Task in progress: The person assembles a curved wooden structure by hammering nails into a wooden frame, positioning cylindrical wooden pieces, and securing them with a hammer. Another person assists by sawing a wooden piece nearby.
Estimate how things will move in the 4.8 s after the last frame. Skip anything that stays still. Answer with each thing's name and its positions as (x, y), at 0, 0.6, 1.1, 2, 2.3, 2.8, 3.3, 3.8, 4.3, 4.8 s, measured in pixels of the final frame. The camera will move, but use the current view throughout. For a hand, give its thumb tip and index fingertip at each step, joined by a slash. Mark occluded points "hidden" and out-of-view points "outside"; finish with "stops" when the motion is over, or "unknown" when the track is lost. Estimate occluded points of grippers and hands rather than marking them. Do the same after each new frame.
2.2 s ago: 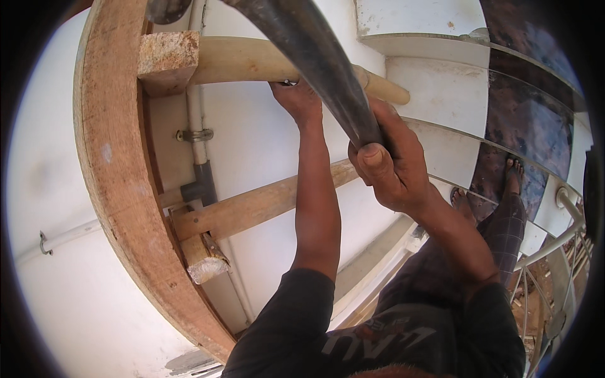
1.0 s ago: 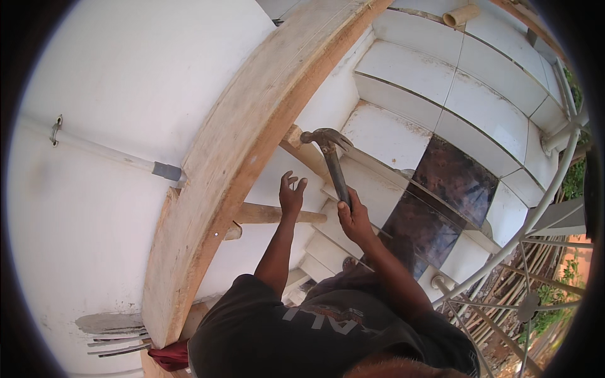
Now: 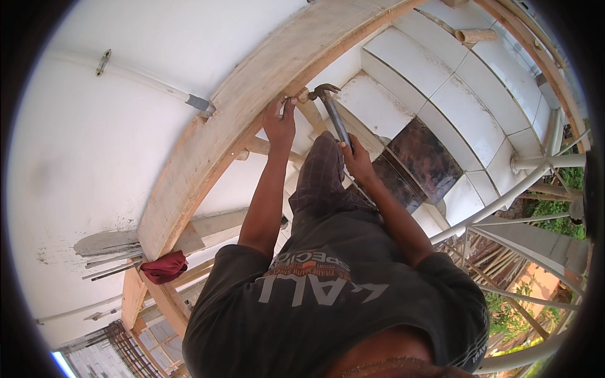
claw hammer with dark handle: (334, 113) (332, 116) (334, 115) (332, 109) (352, 117) (350, 105) (350, 107) (344, 118) (338, 107) (344, 108)
small metal nail: (285, 104) (292, 97) (296, 95) (296, 87) stops
left hand: (291, 100)/(287, 95) (285, 98)/(288, 93) (287, 101)/(291, 91) (296, 95)/(293, 88) (306, 111)/(293, 109) (288, 91)/(299, 85) stops
right hand: (342, 143)/(344, 136) (345, 144)/(347, 136) (350, 142)/(352, 133) (350, 141)/(354, 122) (366, 148)/(370, 132) (368, 141)/(372, 123) (362, 143)/(367, 124) (359, 148)/(362, 135) (358, 143)/(359, 134) (356, 138)/(360, 119)

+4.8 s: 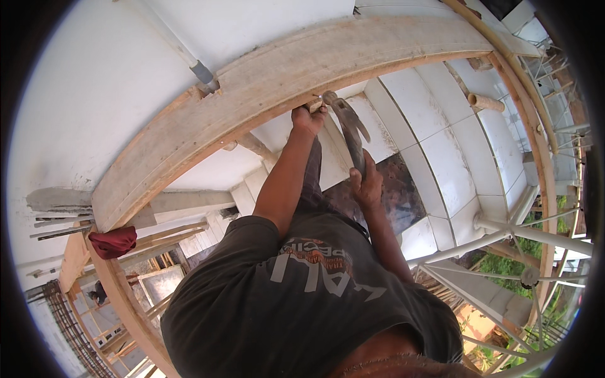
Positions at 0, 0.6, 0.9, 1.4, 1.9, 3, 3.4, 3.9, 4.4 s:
claw hammer with dark handle: (351, 132) (348, 126) (366, 143) (341, 126) (350, 123) (423, 104) (347, 122) (370, 115) (360, 120)
right hand: (353, 166)/(361, 147) (352, 165)/(362, 154) (348, 166)/(359, 150) (343, 155)/(356, 151) (347, 155)/(357, 159) (397, 156)/(391, 150) (350, 155)/(364, 151) (365, 148)/(367, 151) (359, 154)/(364, 161)

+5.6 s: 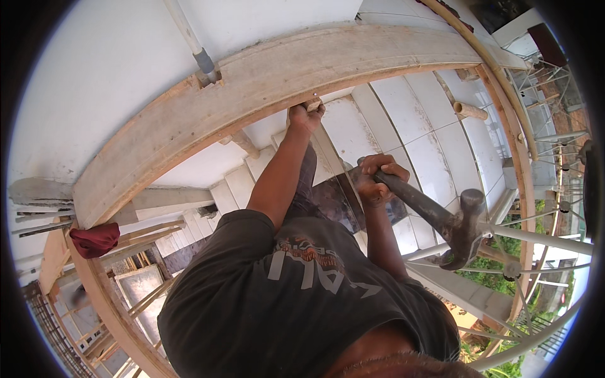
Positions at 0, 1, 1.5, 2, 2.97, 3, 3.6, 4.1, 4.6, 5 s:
claw hammer with dark handle: (430, 210) (335, 140) (351, 233) (346, 239) (345, 230) (347, 231) (350, 235) (356, 227) (364, 218) (367, 179)
long steel nail: hidden hidden hidden hidden hidden hidden (292, 206) (307, 180) (257, 31) (261, 52)
left hand: (294, 92)/(305, 89) (291, 88)/(304, 88) (291, 138)/(295, 140) (389, 14)/(391, 12) outside outside (276, 204)/(277, 200) (299, 186)/(296, 182) (252, 42)/(249, 45) (256, 58)/(252, 59)
right hand: (374, 183)/(374, 160) (339, 166)/(344, 169) (343, 233)/(340, 244) (340, 240)/(337, 248) (341, 231)/(337, 240) (342, 232)/(339, 240) (347, 235)/(345, 243) (346, 243)/(347, 250) (362, 225)/(365, 233) (367, 189)/(370, 197)

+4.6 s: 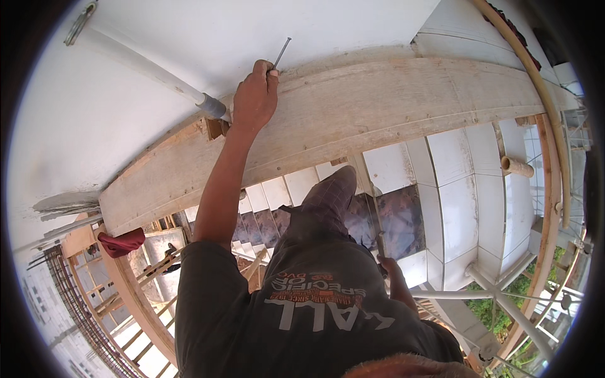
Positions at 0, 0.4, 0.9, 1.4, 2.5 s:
claw hammer with dark handle: (380, 248) (389, 222) (380, 183) (393, 187) (390, 31)
long steel nail: (281, 55) (288, 78) (303, 70) (292, 232) (296, 235)
left hand: (273, 71)/(270, 72) (279, 88)/(277, 87) (293, 86)/(289, 77) (293, 228)/(298, 229) (296, 232)/(308, 229)
right hand: (376, 254)/(378, 262) (386, 233)/(387, 240) (386, 204)/(391, 207) (409, 217)/(416, 214) (396, 64)/(401, 43)

